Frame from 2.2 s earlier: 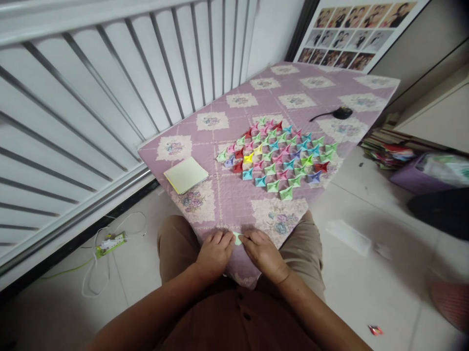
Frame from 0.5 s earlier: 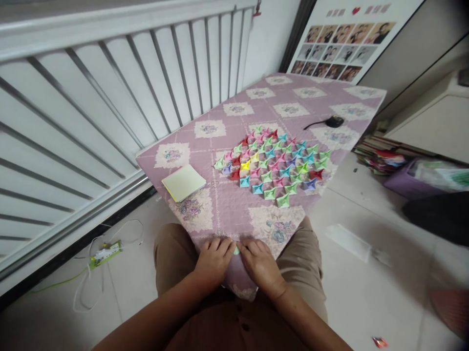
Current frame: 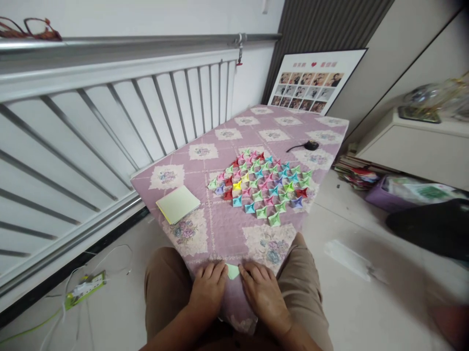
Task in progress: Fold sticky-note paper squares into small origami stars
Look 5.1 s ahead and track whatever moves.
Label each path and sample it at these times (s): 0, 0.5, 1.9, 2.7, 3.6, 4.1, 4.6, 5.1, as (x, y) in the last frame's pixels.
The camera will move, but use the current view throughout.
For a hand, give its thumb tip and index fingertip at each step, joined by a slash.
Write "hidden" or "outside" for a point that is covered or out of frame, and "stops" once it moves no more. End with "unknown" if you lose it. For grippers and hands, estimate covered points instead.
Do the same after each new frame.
left hand: (222, 279)/(227, 267) (226, 280)/(232, 269) (226, 279)/(229, 271) (213, 280)/(225, 269) (217, 274)/(220, 253) (229, 273)/(230, 271) (231, 274)/(231, 274) (226, 274)/(226, 273)
right hand: (245, 278)/(238, 266) (236, 261)/(236, 264) (245, 264)/(249, 245) (247, 263)/(245, 249) (234, 265)/(234, 271) (231, 272)/(231, 282) (232, 270)/(233, 275) (229, 276)/(232, 280)

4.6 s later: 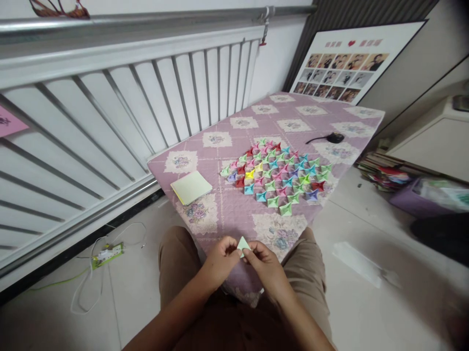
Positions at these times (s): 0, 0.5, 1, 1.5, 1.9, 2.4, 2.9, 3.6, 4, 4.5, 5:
light green folded paper: (243, 246) (242, 249) (234, 249) (239, 255) (240, 257) (238, 255) (237, 251) (237, 262) (234, 261) (244, 257) (240, 258)
left hand: (241, 252)/(241, 252) (237, 250)/(237, 250) (232, 251)/(236, 247) (235, 251)/(238, 238) (235, 249)/(238, 243) (233, 247)/(235, 242) (235, 249)/(240, 246) (232, 254)/(243, 254) (229, 255)/(241, 249) (236, 255)/(240, 244) (236, 258)/(241, 254)
right hand: (243, 247)/(243, 253) (240, 252)/(242, 256) (243, 250)/(243, 255) (240, 252)/(241, 258) (239, 253)/(240, 257) (238, 253)/(238, 256) (241, 254)/(239, 256) (242, 259)/(237, 261) (243, 268)/(230, 262) (242, 262)/(243, 265) (243, 256)/(243, 255)

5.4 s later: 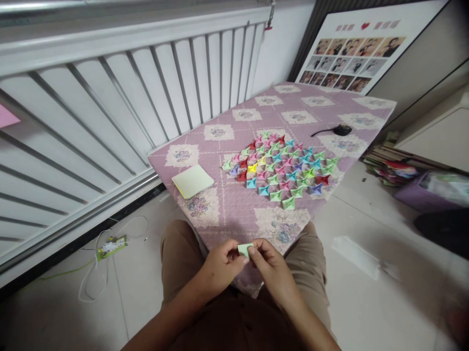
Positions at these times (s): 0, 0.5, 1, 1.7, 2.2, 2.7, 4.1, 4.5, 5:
light green folded paper: (245, 250) (244, 252) (243, 250) (241, 252) (239, 246) stops
left hand: (243, 257)/(243, 257) (242, 257)/(239, 261) (243, 257)/(241, 260) (241, 254)/(238, 260) (233, 239)/(235, 242) (240, 238)/(237, 242) (235, 247)/(235, 247) (234, 244)/(232, 246) (233, 242)/(231, 245)
right hand: (249, 247)/(250, 251) (250, 245)/(249, 251) (249, 243)/(250, 252) (244, 245)/(246, 254) (244, 246)/(248, 256) (247, 250)/(242, 249) (238, 248)/(236, 244) (239, 245)/(238, 246) (241, 243)/(244, 247)

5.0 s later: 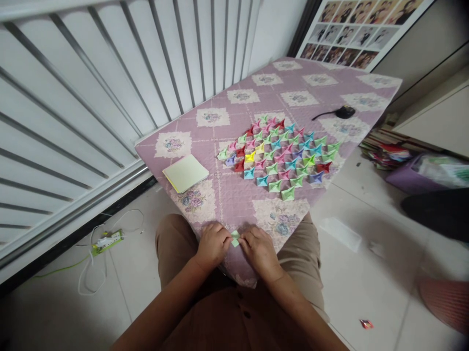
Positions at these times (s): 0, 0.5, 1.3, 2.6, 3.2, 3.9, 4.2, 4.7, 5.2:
left hand: (231, 237)/(229, 240) (229, 234)/(226, 238) (230, 234)/(225, 232) (231, 234)/(226, 232) (233, 233)/(226, 231) (231, 233)/(226, 231) (229, 234)/(227, 233) (230, 244)/(233, 235) (231, 242)/(230, 235)
right hand: (239, 238)/(243, 241) (239, 234)/(244, 239) (239, 233)/(245, 238) (236, 230)/(244, 235) (237, 230)/(244, 235) (240, 234)/(245, 237) (239, 240)/(235, 237) (238, 241)/(235, 233) (237, 243)/(235, 234)

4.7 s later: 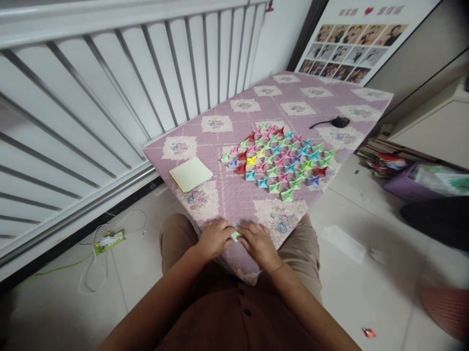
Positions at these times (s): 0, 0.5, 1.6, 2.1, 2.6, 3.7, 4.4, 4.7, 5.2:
left hand: (233, 240)/(236, 231) (234, 238)/(233, 232) (233, 242)/(234, 232) (236, 239)/(234, 230) (234, 232)/(234, 230) (234, 226)/(234, 226) (234, 232)/(236, 230) (234, 240)/(239, 231) (233, 242)/(239, 230)
right hand: (240, 237)/(237, 230) (239, 239)/(237, 230) (239, 235)/(238, 231) (240, 239)/(237, 230) (240, 232)/(238, 229) (242, 230)/(242, 232) (240, 226)/(238, 224) stops

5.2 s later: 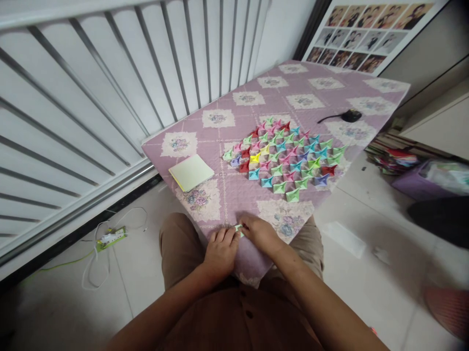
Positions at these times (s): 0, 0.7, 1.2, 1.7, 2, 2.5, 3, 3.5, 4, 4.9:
left hand: (235, 246)/(242, 233) (236, 228)/(237, 228) (235, 227)/(236, 229) (233, 230)/(233, 232) (234, 232)/(233, 233) (234, 234)/(233, 233) (232, 241)/(239, 233) stops
right hand: (241, 227)/(240, 228) (242, 229)/(240, 229) (245, 230)/(244, 232) (245, 231)/(245, 237) (246, 234)/(245, 237) (245, 237)/(242, 235) (248, 237)/(242, 232) (244, 227)/(252, 215) (246, 228)/(252, 214) (248, 228)/(254, 215)

